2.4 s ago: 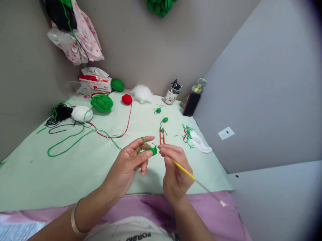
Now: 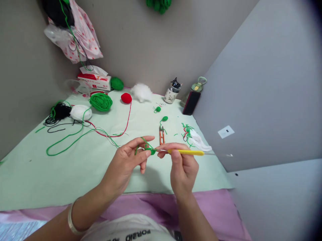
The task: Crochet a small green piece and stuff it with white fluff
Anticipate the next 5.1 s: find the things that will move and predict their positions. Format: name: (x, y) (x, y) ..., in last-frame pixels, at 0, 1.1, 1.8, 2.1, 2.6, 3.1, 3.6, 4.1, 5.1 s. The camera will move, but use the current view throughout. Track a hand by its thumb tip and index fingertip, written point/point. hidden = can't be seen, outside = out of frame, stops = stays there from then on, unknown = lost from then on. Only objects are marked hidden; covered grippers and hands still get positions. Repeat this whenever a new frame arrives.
yellow-handled crochet hook: (187, 152) (183, 148) (187, 151) (188, 153) (189, 152) (189, 159) (191, 163) (189, 154) (187, 165)
left hand: (154, 149)/(155, 138) (154, 148)/(155, 136) (153, 147)/(154, 137) (154, 148)/(154, 143) (153, 149)/(153, 148) (154, 149)/(153, 150) (156, 150)/(155, 145) (152, 148)/(151, 147) (154, 150)/(151, 149)
right hand: (173, 150)/(163, 149) (172, 146)/(165, 147) (177, 147)/(170, 146) (176, 149)/(169, 149) (176, 149)/(169, 148) (171, 153)/(164, 152) (172, 153)/(165, 151) (177, 149)/(169, 150) (168, 157)/(162, 154)

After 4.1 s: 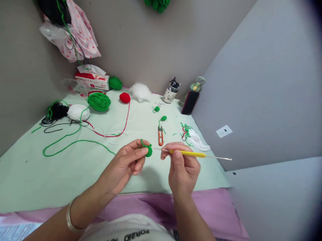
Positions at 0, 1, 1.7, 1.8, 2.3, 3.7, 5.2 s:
yellow-handled crochet hook: (189, 153) (187, 165) (188, 154) (189, 154) (188, 160) (184, 171) (178, 151)
small green crochet piece: (148, 151) (150, 152) (152, 154) (152, 154) (151, 153) (157, 154) (158, 148)
left hand: (151, 148)/(150, 147) (153, 150)/(150, 149) (156, 151)/(154, 144) (156, 151)/(153, 146) (154, 151)/(151, 149) (156, 147)/(153, 131) (159, 148)/(157, 134)
right hand: (177, 149)/(168, 150) (168, 156)/(162, 153) (174, 150)/(167, 149) (174, 150)/(168, 149) (171, 153)/(164, 152) (165, 156)/(162, 152) (163, 143)/(162, 141)

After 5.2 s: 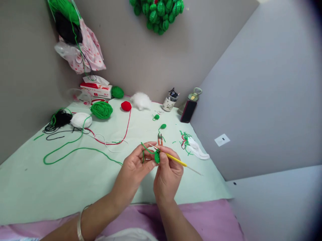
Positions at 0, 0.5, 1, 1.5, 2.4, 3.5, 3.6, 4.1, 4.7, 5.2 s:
yellow-handled crochet hook: (176, 159) (177, 159) (175, 159) (182, 157) (178, 160) (178, 157) (176, 156) (178, 153) (186, 157) (183, 161)
small green crochet piece: (157, 157) (153, 155) (151, 158) (149, 160) (148, 160) (146, 158) stops
left hand: (158, 157)/(156, 143) (153, 152)/(151, 142) (150, 153)/(147, 138) (150, 155)/(145, 137) (150, 155)/(148, 141) (147, 153)/(149, 143) (148, 153)/(149, 142) (146, 154)/(150, 149) (146, 155)/(150, 152) (146, 155)/(149, 155)
right hand: (162, 152)/(161, 150) (161, 154)/(161, 151) (161, 154)/(156, 153) (170, 155)/(160, 157) (163, 157)/(155, 157) (164, 153)/(156, 155) (162, 153)/(155, 154) (169, 149)/(162, 154) (174, 152)/(167, 153) (170, 157)/(162, 159)

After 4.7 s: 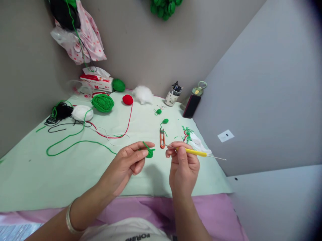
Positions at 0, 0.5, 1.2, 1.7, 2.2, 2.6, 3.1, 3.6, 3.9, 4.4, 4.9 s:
yellow-handled crochet hook: (193, 152) (190, 156) (188, 155) (184, 154) (188, 158) (179, 169) (165, 176) (179, 152) (182, 148) (166, 180) (182, 152)
small green crochet piece: (149, 153) (150, 153) (152, 155) (156, 156) (151, 155) (154, 157) (149, 153) stops
left hand: (150, 149)/(155, 146) (151, 149)/(154, 149) (154, 151)/(156, 150) (157, 153)/(157, 141) (154, 153)/(152, 141) (153, 152)/(155, 142) (154, 151)/(156, 142) (155, 152)/(157, 143) (152, 151)/(154, 141) (152, 149)/(153, 140) (153, 150)/(153, 138)
right hand: (180, 146)/(172, 147) (175, 151)/(167, 154) (172, 151)/(164, 153) (169, 150)/(161, 152) (169, 155)/(160, 154) (162, 159)/(154, 155) (156, 157)/(150, 152) (163, 149)/(157, 149) (170, 147)/(161, 151) (158, 159)/(151, 154) (167, 148)/(159, 150)

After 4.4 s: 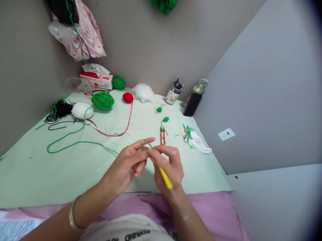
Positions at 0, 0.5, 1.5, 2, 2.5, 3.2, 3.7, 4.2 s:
yellow-handled crochet hook: (166, 178) (183, 150) (190, 154) (187, 152) (180, 154) (185, 162) (181, 151) (183, 148)
left hand: (153, 147)/(154, 138) (154, 148)/(154, 136) (150, 148)/(153, 146) (150, 148)/(153, 148) (155, 151)/(153, 137) (152, 151)/(147, 137) (152, 148)/(153, 138) (151, 147)/(153, 139)
right hand: (159, 157)/(152, 152) (167, 146)/(160, 148) (174, 149)/(168, 150) (172, 147)/(165, 150) (163, 150)/(157, 151) (163, 156)/(155, 154) (166, 148)/(159, 150) (168, 145)/(160, 147)

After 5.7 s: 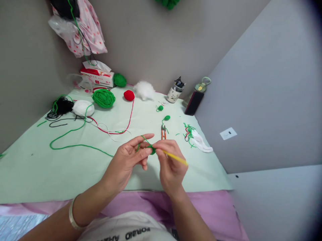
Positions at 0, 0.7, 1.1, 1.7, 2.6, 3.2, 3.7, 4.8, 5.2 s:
yellow-handled crochet hook: (176, 158) (179, 148) (182, 145) (174, 174) (184, 148) (185, 149) (180, 143) (185, 147) (186, 147)
small green crochet piece: (152, 151) (153, 152) (153, 151) (149, 150) (148, 148) (147, 145) (151, 148) stops
right hand: (157, 150)/(150, 147) (163, 146)/(157, 146) (169, 142)/(163, 146) (158, 158)/(149, 155) (169, 145)/(162, 148) (166, 145)/(159, 145) (168, 141)/(161, 145) (171, 145)/(164, 148) (172, 145)/(164, 149)

